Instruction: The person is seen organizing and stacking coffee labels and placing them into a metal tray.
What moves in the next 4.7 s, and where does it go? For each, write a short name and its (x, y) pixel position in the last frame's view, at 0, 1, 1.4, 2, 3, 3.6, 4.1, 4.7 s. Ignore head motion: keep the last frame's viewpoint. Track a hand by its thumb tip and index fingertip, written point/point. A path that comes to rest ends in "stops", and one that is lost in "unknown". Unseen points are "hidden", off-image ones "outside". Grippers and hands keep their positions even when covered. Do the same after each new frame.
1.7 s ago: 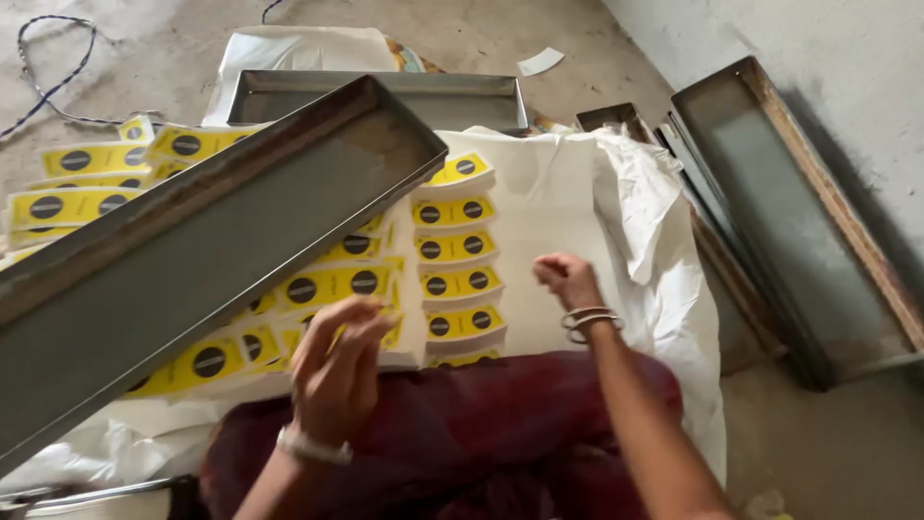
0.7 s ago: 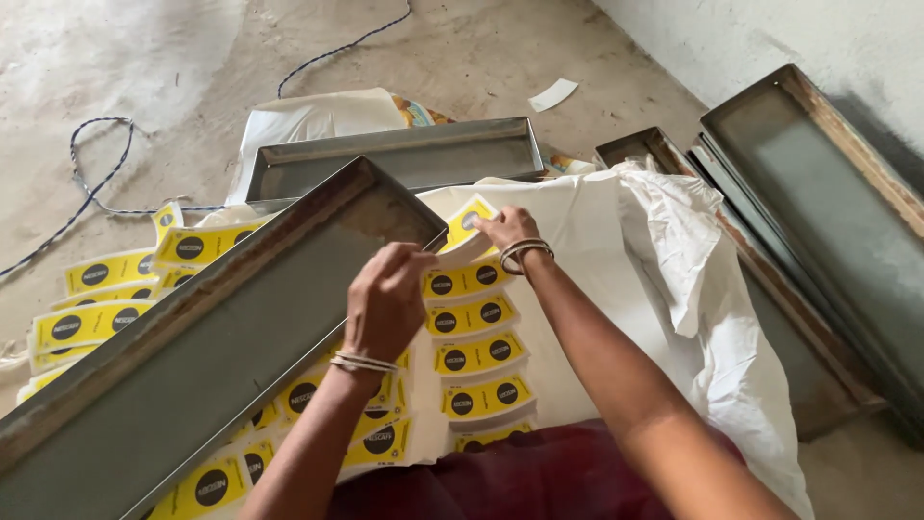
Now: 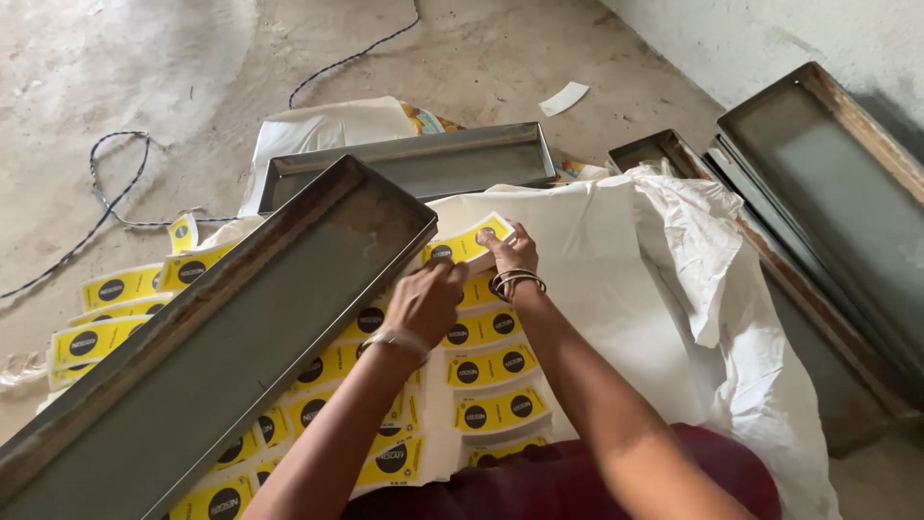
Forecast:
stack of yellow coffee labels: (466, 244) (466, 202) (470, 214) (499, 267) (516, 470) outside (585, 409) (613, 352)
left hand: (449, 293)/(462, 272) (451, 289)/(442, 243) (457, 265)/(444, 224) (546, 295)/(532, 242) (462, 449)/(478, 433) (469, 443)/(513, 443) (507, 411)/(517, 388) (555, 435)/(560, 423)
right hand: (481, 234)/(496, 222) (460, 212)/(458, 189) (485, 223)/(491, 204) (532, 259)/(511, 227) (819, 412)/(850, 409) (540, 511)/(499, 482) (597, 385)/(600, 350) (602, 345)/(596, 329)

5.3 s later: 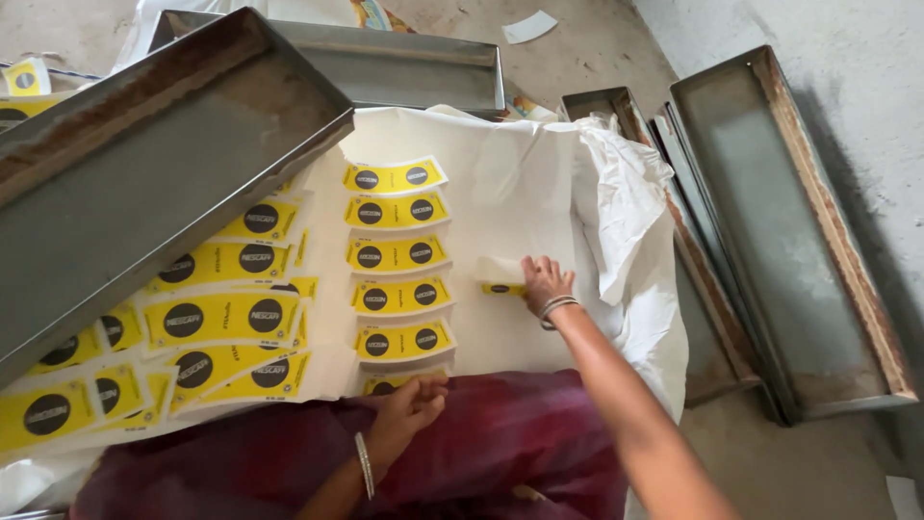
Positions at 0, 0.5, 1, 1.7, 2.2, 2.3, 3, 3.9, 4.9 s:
stack of yellow coffee labels: (508, 277) (525, 259) (327, 355) outside outside outside outside hidden hidden
left hand: (438, 401)/(443, 383) (434, 404)/(437, 383) (325, 412)/(195, 281) outside outside outside outside outside (393, 226)/(400, 213)
right hand: (525, 291)/(522, 259) (513, 258)/(512, 258) (369, 383)/(363, 317) outside outside outside outside outside (437, 219)/(453, 223)

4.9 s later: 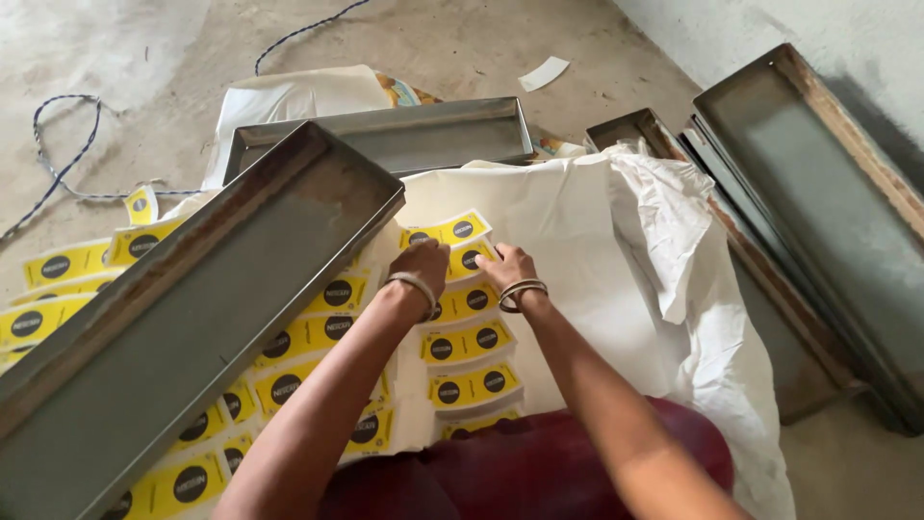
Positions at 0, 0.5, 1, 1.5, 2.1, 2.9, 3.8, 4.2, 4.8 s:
stack of yellow coffee labels: (456, 260) (464, 257) (469, 267) (496, 306) (506, 336) (475, 477) (499, 486) (521, 463) (225, 481)
left hand: (436, 271)/(441, 258) (470, 233)/(469, 215) (469, 253)/(455, 236) (480, 250)/(461, 234) (518, 351)/(518, 336) (479, 480)/(482, 461) (455, 442)/(489, 436) (487, 432)/(493, 403) outside/(78, 515)
right hand: (477, 259)/(493, 261) (471, 259)/(477, 263) (472, 268)/(482, 259) (512, 324)/(522, 313) (571, 331)/(562, 286) (532, 372)/(534, 370) (530, 481)/(535, 463) (535, 466)/(548, 446) (267, 500)/(210, 434)

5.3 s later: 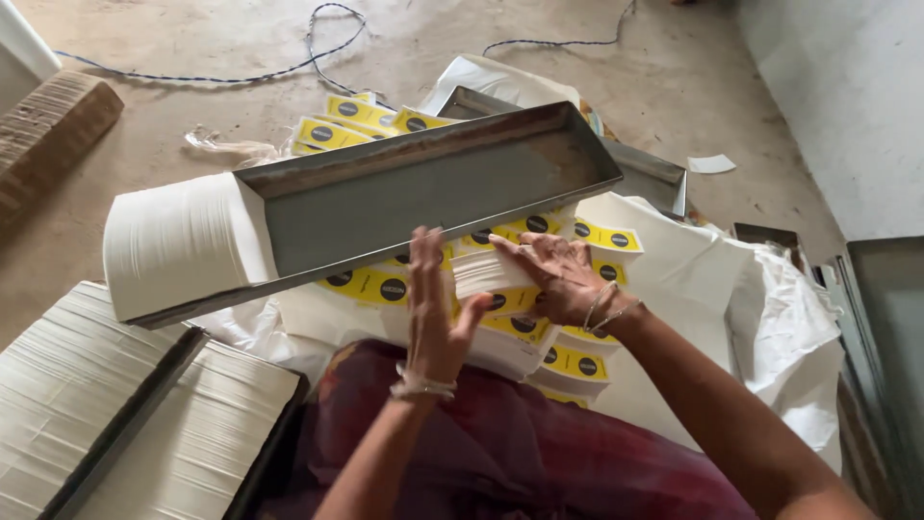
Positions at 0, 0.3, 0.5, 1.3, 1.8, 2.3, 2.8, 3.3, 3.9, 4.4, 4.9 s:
stack of yellow coffee labels: (495, 277) (492, 267) (492, 260) (469, 279) (441, 293) (306, 218) (259, 234) (269, 237) hidden hidden hidden
stack of yellow coffee labels: (603, 237) (603, 237) (603, 237) (603, 237) (603, 237) (603, 237) (603, 237) (603, 237) (603, 237) (625, 263) (622, 263)
left hand: (487, 301)/(440, 237) (503, 309)/(461, 221) (493, 303)/(441, 197) (482, 306)/(424, 207) (433, 321)/(377, 226) (117, 332)/(80, 320) (261, 311)/(243, 264) (305, 305)/(287, 255) (598, 299)/(607, 295) (600, 270)/(605, 264) (595, 264)/(599, 244)
right hand: (528, 319)/(500, 238) (512, 282)/(465, 218) (507, 284)/(480, 222) (479, 320)/(479, 255) (484, 324)/(473, 271) (292, 231)/(327, 194) (288, 280)/(294, 235) (304, 292)/(303, 237) (662, 345)/(660, 345) (630, 262)/(633, 277) (623, 263)/(638, 270)

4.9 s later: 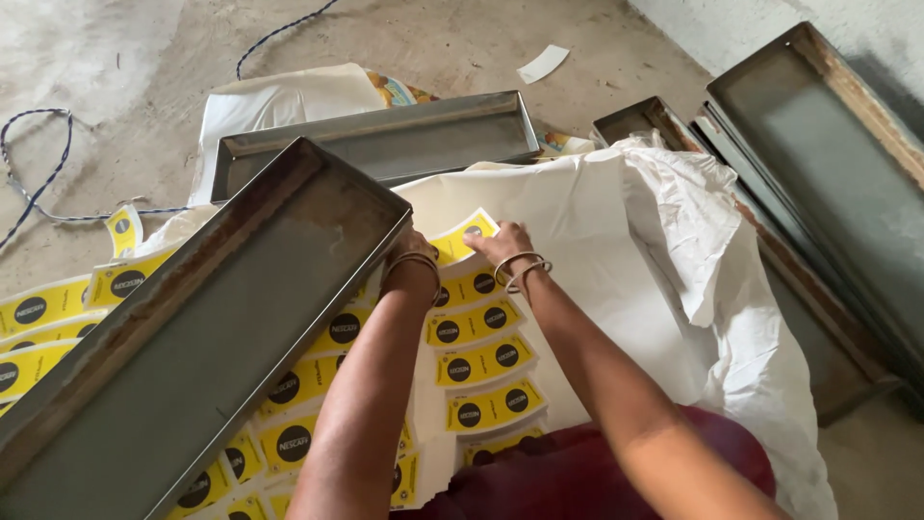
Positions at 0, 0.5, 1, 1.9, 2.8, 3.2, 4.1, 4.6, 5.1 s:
stack of yellow coffee labels: (462, 240) (468, 242) (381, 181) (599, 308) stops
stack of yellow coffee labels: (494, 407) (494, 407) (494, 407) (494, 407) (504, 400) (499, 409) (514, 419) (516, 415) (620, 333)
left hand: (431, 260)/(426, 234) (428, 291)/(415, 259) (430, 290)/(420, 266) (467, 260)/(467, 251) (491, 336)/(528, 316) (489, 348)/(528, 325) (508, 340)/(536, 324) (511, 369)/(533, 324) (537, 320)/(539, 313)
right hand: (465, 237)/(486, 234) (469, 238)/(479, 240) (401, 182)/(395, 152) (553, 359)/(561, 354) (500, 381)/(523, 371) (506, 390)/(525, 385) (497, 408)/(515, 391) (513, 409)/(523, 387) (627, 312)/(626, 307)

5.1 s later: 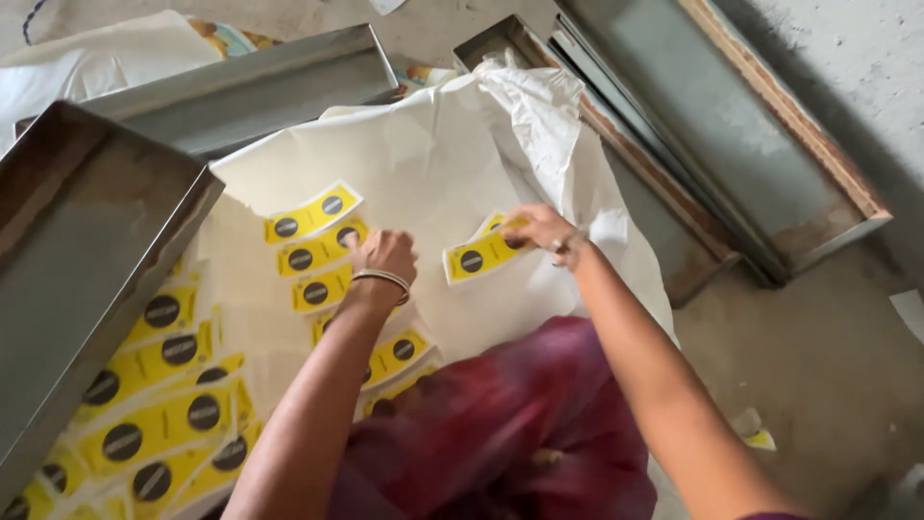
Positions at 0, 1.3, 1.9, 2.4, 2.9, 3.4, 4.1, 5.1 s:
stack of yellow coffee labels: (491, 227) (462, 244) (453, 245) (469, 244) (475, 245) (466, 249) (475, 246) outside
left hand: (409, 260)/(414, 252) (421, 269)/(429, 271) (427, 268)/(426, 262) (478, 256)/(437, 197) (470, 277)/(445, 214) (455, 276)/(436, 226) (467, 263)/(426, 206) outside
right hand: (502, 234)/(502, 229) (494, 270)/(475, 215) (485, 254)/(458, 217) (491, 260)/(469, 217) (506, 221)/(515, 204) (499, 250)/(471, 217) (489, 262)/(482, 224) outside

